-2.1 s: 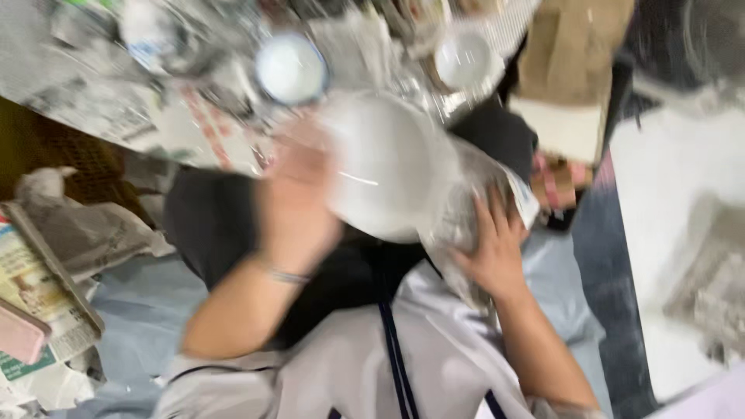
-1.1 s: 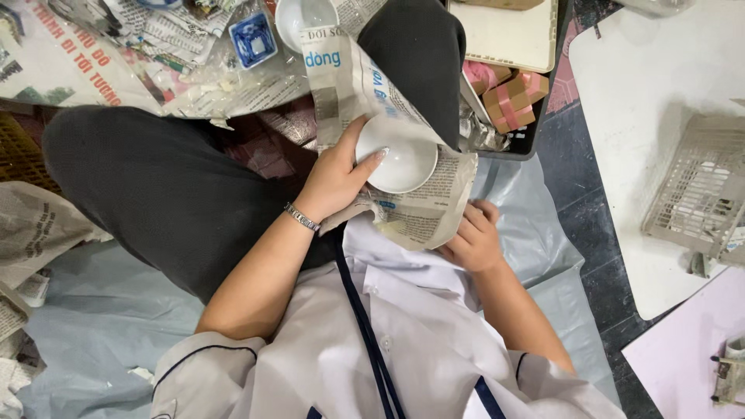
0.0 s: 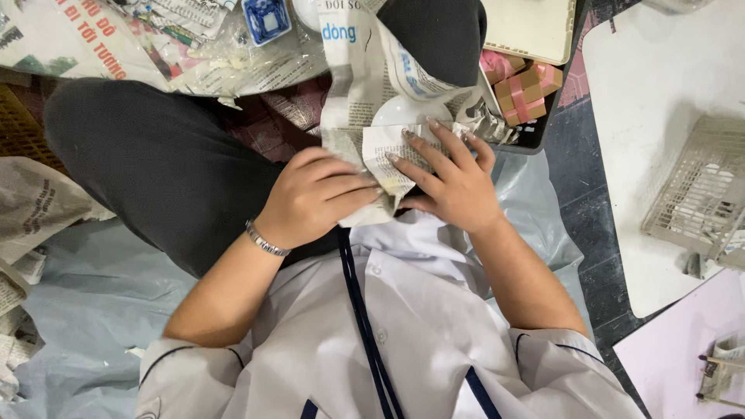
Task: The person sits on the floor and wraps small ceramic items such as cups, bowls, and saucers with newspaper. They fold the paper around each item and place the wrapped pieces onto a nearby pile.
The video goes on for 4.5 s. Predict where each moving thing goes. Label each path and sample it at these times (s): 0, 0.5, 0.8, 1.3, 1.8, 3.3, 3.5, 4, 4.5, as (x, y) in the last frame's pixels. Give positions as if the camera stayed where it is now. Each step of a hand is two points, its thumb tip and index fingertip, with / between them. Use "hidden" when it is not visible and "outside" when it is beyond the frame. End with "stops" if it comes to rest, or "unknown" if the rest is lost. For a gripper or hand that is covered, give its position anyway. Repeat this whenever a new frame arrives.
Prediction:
newspaper sheet with blue 'dòng' headline: (390, 128) (394, 115) (394, 111) (400, 113) (389, 96) (412, 104) (388, 111) (393, 117) (407, 165)
left hand: (361, 199)/(373, 192) (397, 158)/(384, 131) (400, 182)/(415, 154) (404, 175)/(420, 153) (380, 154)/(403, 148) (376, 149)/(374, 129) (378, 152)/(375, 135) (367, 156)/(373, 133) (375, 176)/(369, 152)
right hand: (398, 200)/(399, 159) (414, 169)/(441, 144) (426, 161)/(456, 135) (456, 138)/(453, 118) (425, 177)/(426, 141) (412, 152)/(431, 109) (404, 155)/(412, 119) (381, 202)/(385, 134) (426, 204)/(417, 114)

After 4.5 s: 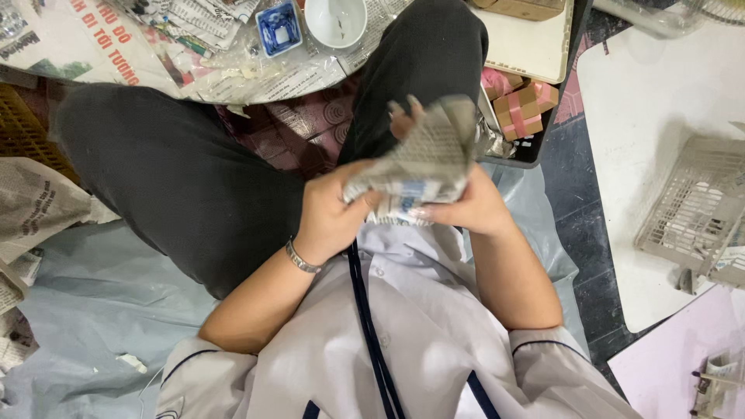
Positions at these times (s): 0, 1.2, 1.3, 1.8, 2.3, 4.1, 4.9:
newspaper sheet with blue 'dòng' headline: (413, 172) (371, 187) (373, 190) (359, 245) (333, 127) outside outside
left hand: (382, 182)/(376, 159) (364, 174)/(364, 178) (359, 172)/(363, 177) (345, 202)/(364, 226) (258, 92)/(269, 103) outside outside
right hand: (432, 212)/(425, 123) (374, 194)/(372, 167) (368, 204)/(374, 162) (379, 248)/(372, 221) (345, 71)/(338, 98) outside outside

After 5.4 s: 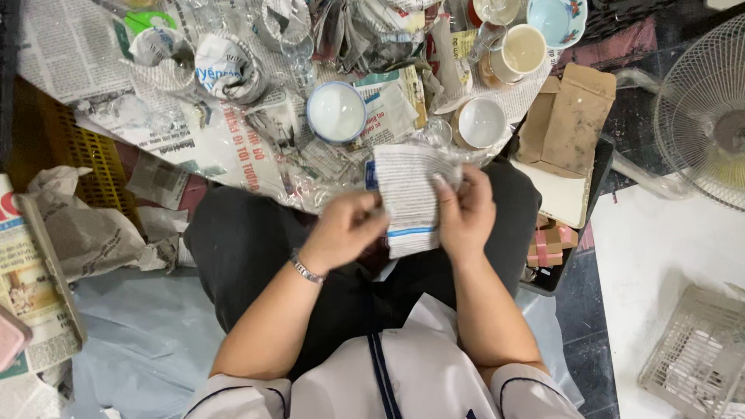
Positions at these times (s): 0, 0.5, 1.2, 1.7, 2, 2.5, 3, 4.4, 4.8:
torn newspaper sheet with dark photo: (413, 198) (408, 279) (452, 290) (454, 297) (456, 297) (483, 320) (482, 302) (486, 303) (471, 306)
left hand: (385, 210)/(386, 201) (407, 294)/(403, 287) (387, 304)/(387, 297) (413, 328)/(407, 320) (439, 376)/(429, 309) (437, 397)/(433, 390) (476, 341)/(459, 274) (372, 303)/(388, 307) (388, 243)/(404, 234)
right hand: (442, 179)/(462, 161) (404, 340)/(415, 265) (506, 291)/(485, 264) (508, 287)/(490, 266) (510, 308)/(501, 277) (560, 268)/(540, 232) (566, 278)/(559, 242) (598, 242)/(576, 219) (571, 238)/(590, 219)

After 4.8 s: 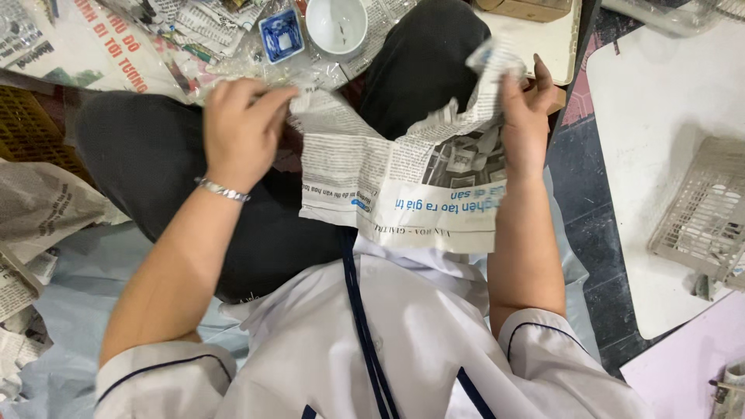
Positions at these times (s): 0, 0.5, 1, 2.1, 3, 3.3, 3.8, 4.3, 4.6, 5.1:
torn newspaper sheet with dark photo: (407, 180) (420, 158) (438, 182) (426, 159) (399, 161) (398, 165) (394, 161) (397, 167) (405, 155) (401, 153)
left hand: (284, 112)/(295, 93) (375, 132)/(355, 72) (359, 117)/(381, 108) (422, 233)/(439, 163) (426, 216)/(443, 165) (424, 238)/(434, 170) (418, 228)/(426, 149) (97, 78)/(59, 25) outside outside
right hand: (514, 80)/(539, 58) (491, 72)/(555, 36) (513, 101)/(540, 46) (491, 92)/(529, 36) (323, 292)/(301, 272) (415, 181)/(434, 136) (452, 181)/(465, 146) (397, 207)/(423, 131) (397, 202)/(423, 123) (406, 195)/(430, 131)

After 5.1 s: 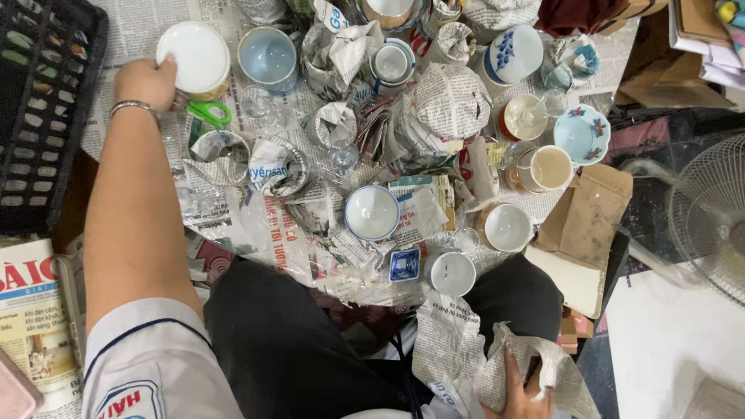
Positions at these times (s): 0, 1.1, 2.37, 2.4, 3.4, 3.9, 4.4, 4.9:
torn newspaper sheet with dark photo: (480, 355) (494, 335) (491, 377) (491, 373) (475, 372) (472, 378) (478, 361) (482, 369)
white ceramic saucer: (193, 56) (509, 362) hidden hidden (127, 104) stops
blue-grey ceramic mug: (268, 58) hidden hidden hidden (266, 49) (265, 36) (383, 201) outside
left hand: (170, 57)/(167, 79) (504, 373)/(489, 382) (10, 92)/(43, 107) (0, 84)/(33, 97) (281, 78)/(254, 61) (271, 58)/(250, 47) (234, 97)/(229, 98) outside
right hand: (478, 396)/(511, 347) (526, 388)/(542, 351) (486, 398)/(539, 357) (485, 398)/(538, 357) (472, 393)/(530, 359) (472, 398)/(532, 360) (478, 388)/(532, 347) (499, 415)/(508, 390)

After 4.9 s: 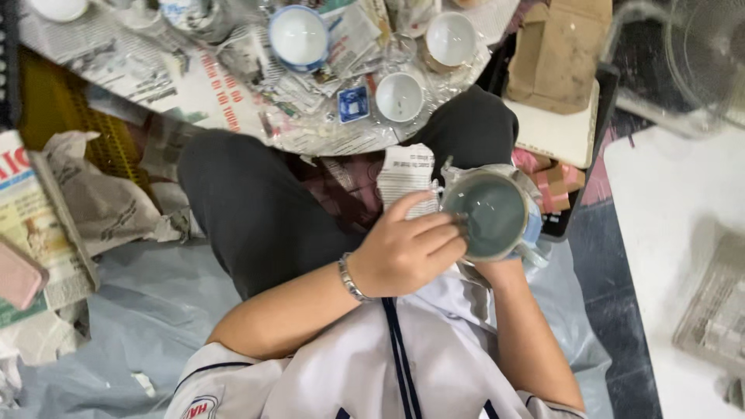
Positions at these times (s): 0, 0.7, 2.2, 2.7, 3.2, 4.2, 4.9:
torn newspaper sheet with dark photo: (436, 192) (432, 180) (440, 186) (427, 192) (431, 184) (471, 182) (458, 191)
blue-grey ceramic mug: (489, 215) (466, 201) (458, 219) (455, 226) (448, 218) hidden hidden
left hand: (457, 248)/(458, 242) (448, 240)/(448, 236) (448, 244)/(450, 240) (356, 224)/(353, 191) (432, 258)/(433, 213) (463, 233)/(468, 197) (448, 241)/(447, 222)
right hand: (455, 232)/(461, 206) (462, 238)/(485, 200) (492, 247)/(491, 235) (469, 245)/(474, 235) (468, 231)/(467, 232) (473, 208)/(501, 207) (463, 202)/(458, 145)

